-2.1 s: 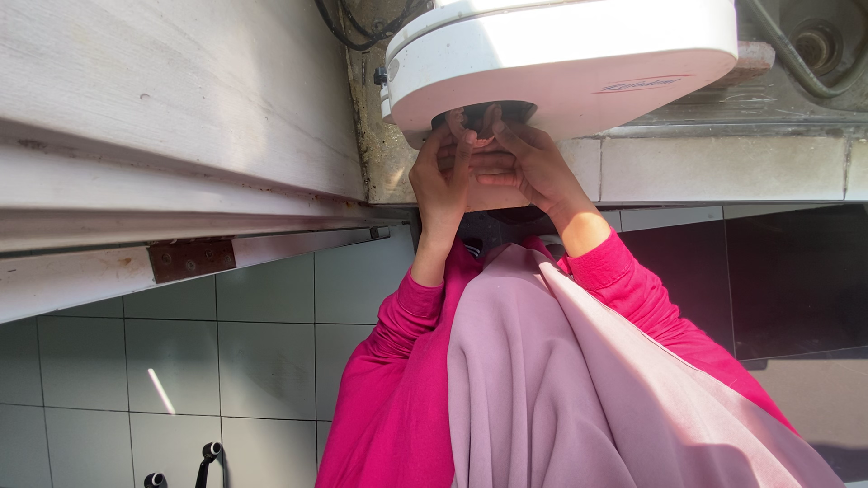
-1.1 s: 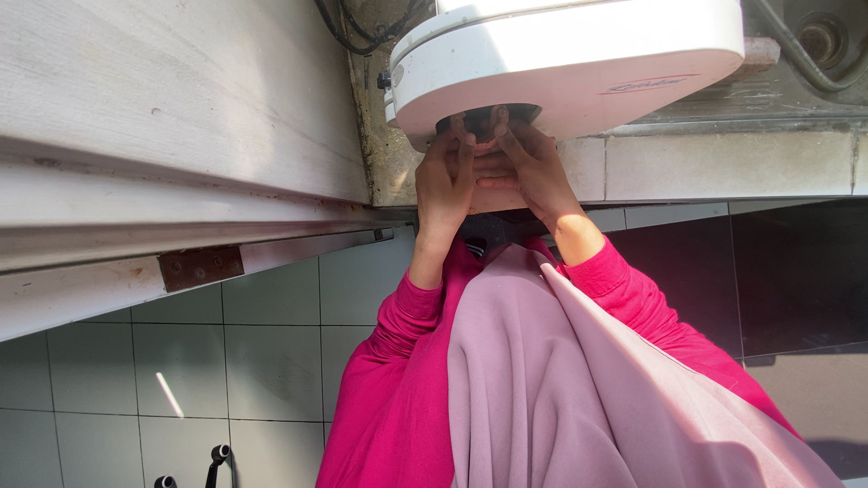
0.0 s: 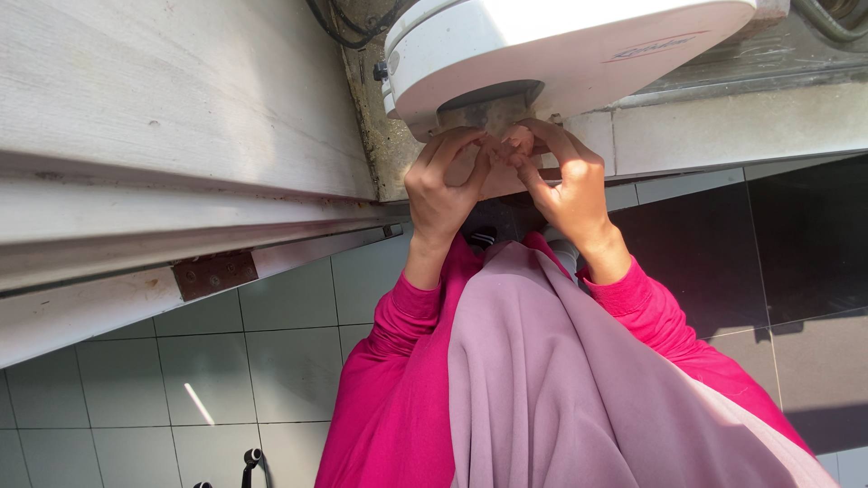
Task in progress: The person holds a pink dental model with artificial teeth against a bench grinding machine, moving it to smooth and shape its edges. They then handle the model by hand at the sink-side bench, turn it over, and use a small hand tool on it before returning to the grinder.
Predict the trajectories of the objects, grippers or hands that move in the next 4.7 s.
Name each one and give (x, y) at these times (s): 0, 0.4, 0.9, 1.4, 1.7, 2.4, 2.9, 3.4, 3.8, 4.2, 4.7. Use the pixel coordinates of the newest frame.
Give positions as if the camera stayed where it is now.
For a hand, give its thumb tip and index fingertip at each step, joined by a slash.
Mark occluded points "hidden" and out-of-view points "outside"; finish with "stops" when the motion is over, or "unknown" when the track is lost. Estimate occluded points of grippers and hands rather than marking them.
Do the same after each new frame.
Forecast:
pink horseshoe-shaped lower dental model: (510, 144) (500, 145) (510, 147) (491, 143) (496, 150) (475, 126) (468, 124) (466, 125) (472, 119) (490, 129) (467, 117)
left hand: (481, 150)/(476, 132) (479, 144)/(477, 130) (455, 141)/(468, 129) (484, 161)/(485, 125) (471, 151)/(482, 142) (471, 140)/(455, 120) (466, 137)/(457, 122) (462, 130)/(456, 119) (463, 133)/(452, 105) (479, 152)/(466, 117) (462, 137)/(452, 120)
right hand: (518, 154)/(523, 122) (502, 157)/(505, 123) (537, 136)/(522, 131) (514, 155)/(500, 153) (507, 150)/(501, 124) (494, 108)/(485, 109) (485, 97)/(478, 103) (479, 96)/(475, 100) (493, 110)/(483, 108) (519, 128)/(512, 114) (507, 105)/(491, 96)

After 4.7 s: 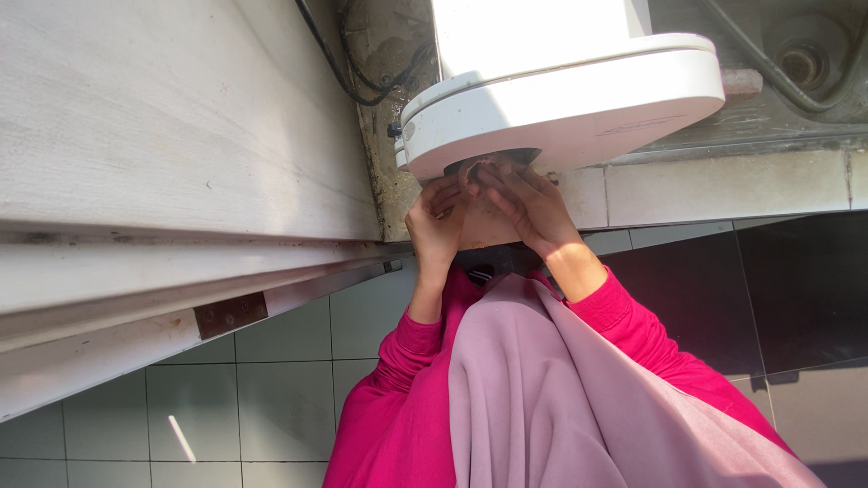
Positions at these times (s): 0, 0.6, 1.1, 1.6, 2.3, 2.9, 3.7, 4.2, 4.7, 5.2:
pink horseshoe-shaped lower dental model: (473, 175) (474, 174) (470, 175) (473, 174) (487, 176) (486, 173) (493, 181) (484, 171) (482, 170) (495, 171)
left hand: (468, 192)/(459, 177) (470, 188)/(458, 180) (471, 192)/(458, 185) (473, 189)/(460, 181) (479, 197)/(472, 173) (477, 193)/(471, 173) (481, 200)/(470, 172) (466, 187)/(467, 173) (469, 187)/(466, 173) (475, 183)/(479, 168)
right hand: (510, 168)/(496, 157) (506, 159)/(489, 157) (501, 157)/(485, 158) (506, 159)/(489, 157) (515, 165)/(505, 159) (514, 162)/(505, 156) (517, 184)/(505, 174) (507, 170)/(498, 162) (507, 165)/(498, 158) (510, 180)/(500, 180)

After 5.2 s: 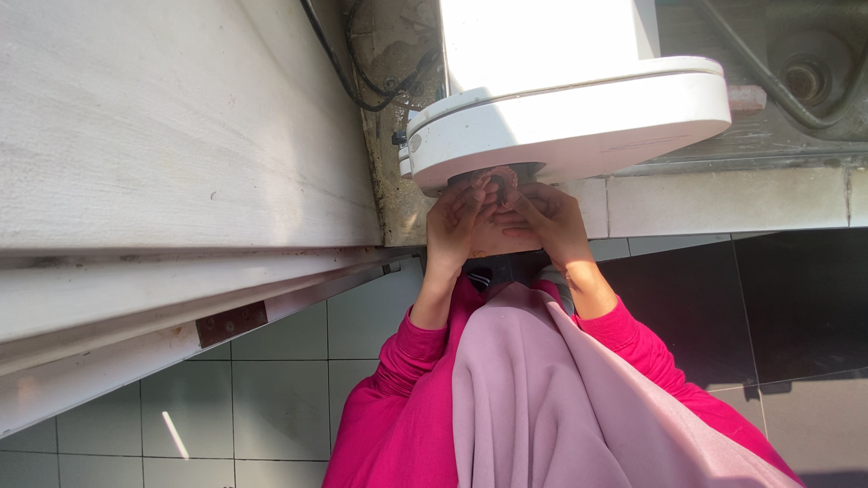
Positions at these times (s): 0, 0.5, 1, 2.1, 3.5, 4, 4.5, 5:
pink horseshoe-shaped lower dental model: (499, 184) (499, 183) (496, 190) (508, 203) (495, 181) (494, 183) (486, 185) (496, 197)
left hand: (478, 195)/(483, 179) (476, 189)/(483, 173) (479, 200)/(484, 181) (481, 213)/(487, 196) (475, 182)/(483, 167) (472, 188)/(480, 171) (467, 193)/(475, 175) (470, 218)/(468, 183)
right hand: (514, 194)/(504, 193) (512, 193)/(506, 193) (512, 207)/(509, 193) (524, 216)/(523, 200) (502, 184)/(502, 176) (502, 184)/(500, 170) (497, 182)/(495, 174) (515, 208)/(514, 177)

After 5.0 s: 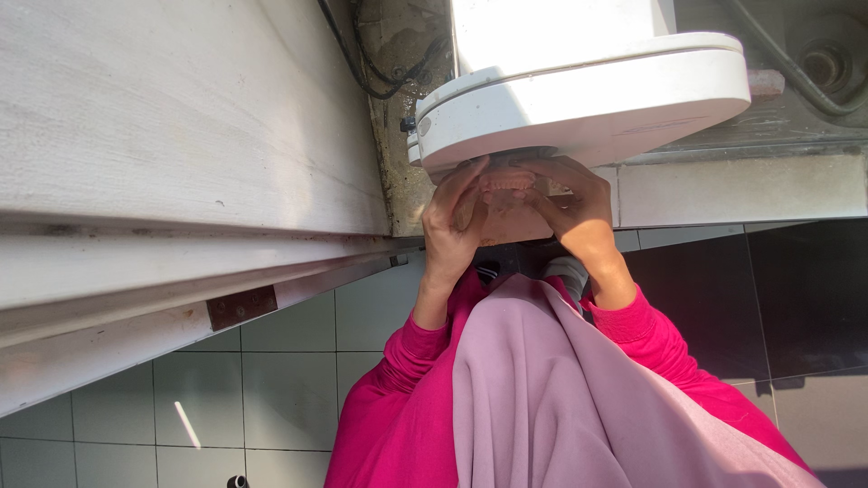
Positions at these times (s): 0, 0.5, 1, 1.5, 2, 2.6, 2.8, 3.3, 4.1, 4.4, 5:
pink horseshoe-shaped lower dental model: (506, 182) (525, 196) (524, 206) (512, 204) (505, 188) (503, 178) (503, 174) (499, 172) (501, 165) stops
left hand: (479, 203)/(477, 167) (498, 217)/(492, 194) (501, 226)/(487, 193) (494, 202)/(492, 188) (485, 199)/(484, 181) (478, 183)/(478, 178) (474, 177)/(481, 171) (475, 172)/(481, 164) (479, 167)/(484, 156) (479, 165)/(486, 154) (481, 162)/(487, 149)
right hand: (526, 192)/(524, 161) (540, 222)/(539, 177) (534, 231)/(533, 184) (508, 228)/(524, 187) (506, 194)/(502, 172) (536, 163)/(508, 166) (533, 161)/(503, 168) (529, 165)/(513, 167) (528, 157)/(512, 158) (531, 156)/(514, 156) (536, 155)/(517, 155)

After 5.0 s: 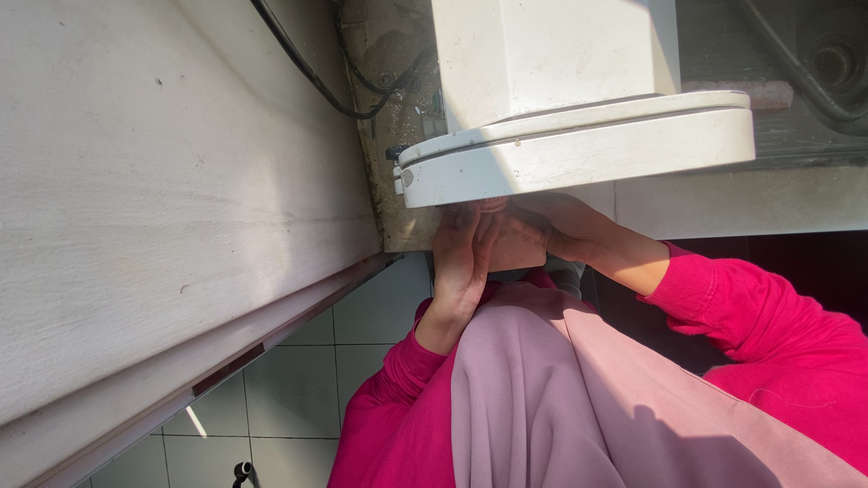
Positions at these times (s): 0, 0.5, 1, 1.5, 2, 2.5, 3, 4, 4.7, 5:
pink horseshoe-shaped lower dental model: (491, 203) (492, 204) (493, 226) (512, 248) (515, 249) (517, 256) (537, 272) outside outside outside
left hand: (469, 206)/(476, 190) (470, 204)/(473, 185) (469, 241)/(467, 215) (368, 230)/(383, 208) (429, 169)/(427, 137) (433, 156)/(438, 141) (419, 183)/(438, 161) outside outside outside
right hand: (528, 189)/(509, 188) (525, 190)/(508, 185) (523, 224)/(512, 205) (542, 232)/(522, 223) (547, 242)/(532, 226) (548, 245)/(530, 224) (572, 258)/(554, 240) outside outside outside

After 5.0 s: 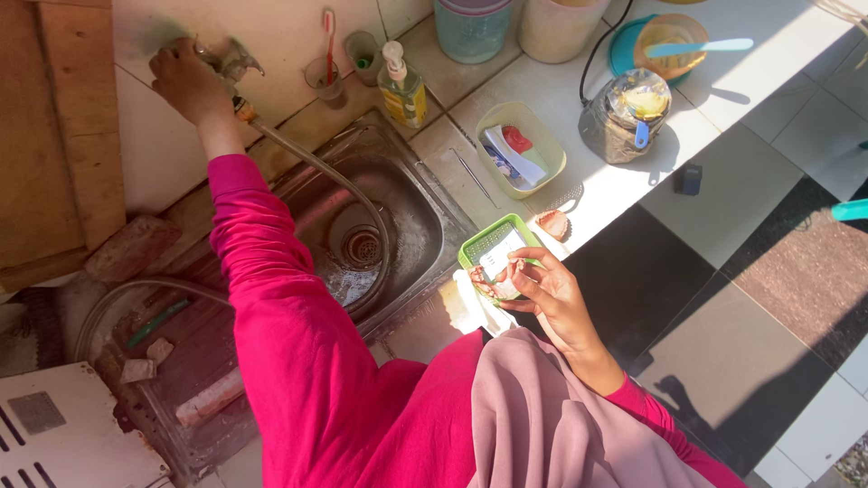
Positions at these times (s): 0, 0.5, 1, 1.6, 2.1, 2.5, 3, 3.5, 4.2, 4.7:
pink horseshoe-shaped lower dental model: (499, 282) (523, 268) (569, 250) (594, 247) (601, 215) (621, 207) (636, 179) (645, 160) (686, 146) (677, 152)
pink upper dental model with palate: (552, 225) (552, 225) (552, 225) (554, 220) (574, 202) (603, 164) (608, 158) (603, 170) (614, 166) (609, 159)
left hand: (186, 22)/outside (212, 50)/outside (566, 254)/(542, 230) (591, 250)/(576, 246) (594, 218)/(572, 206) (600, 206)/(598, 181) (656, 179)/(605, 177) (671, 163)/(627, 156) (708, 153)/(667, 140) (702, 157)/(646, 146)
right hand: (518, 278)/(514, 258) (549, 262)/(540, 248) (587, 244)/(578, 228) (585, 217)/(581, 188) (614, 184)/(602, 172) (651, 145)/(634, 142) (708, 131)/(642, 119) (688, 149)/(660, 119) (705, 147)/(666, 121) (707, 111)/(651, 131)

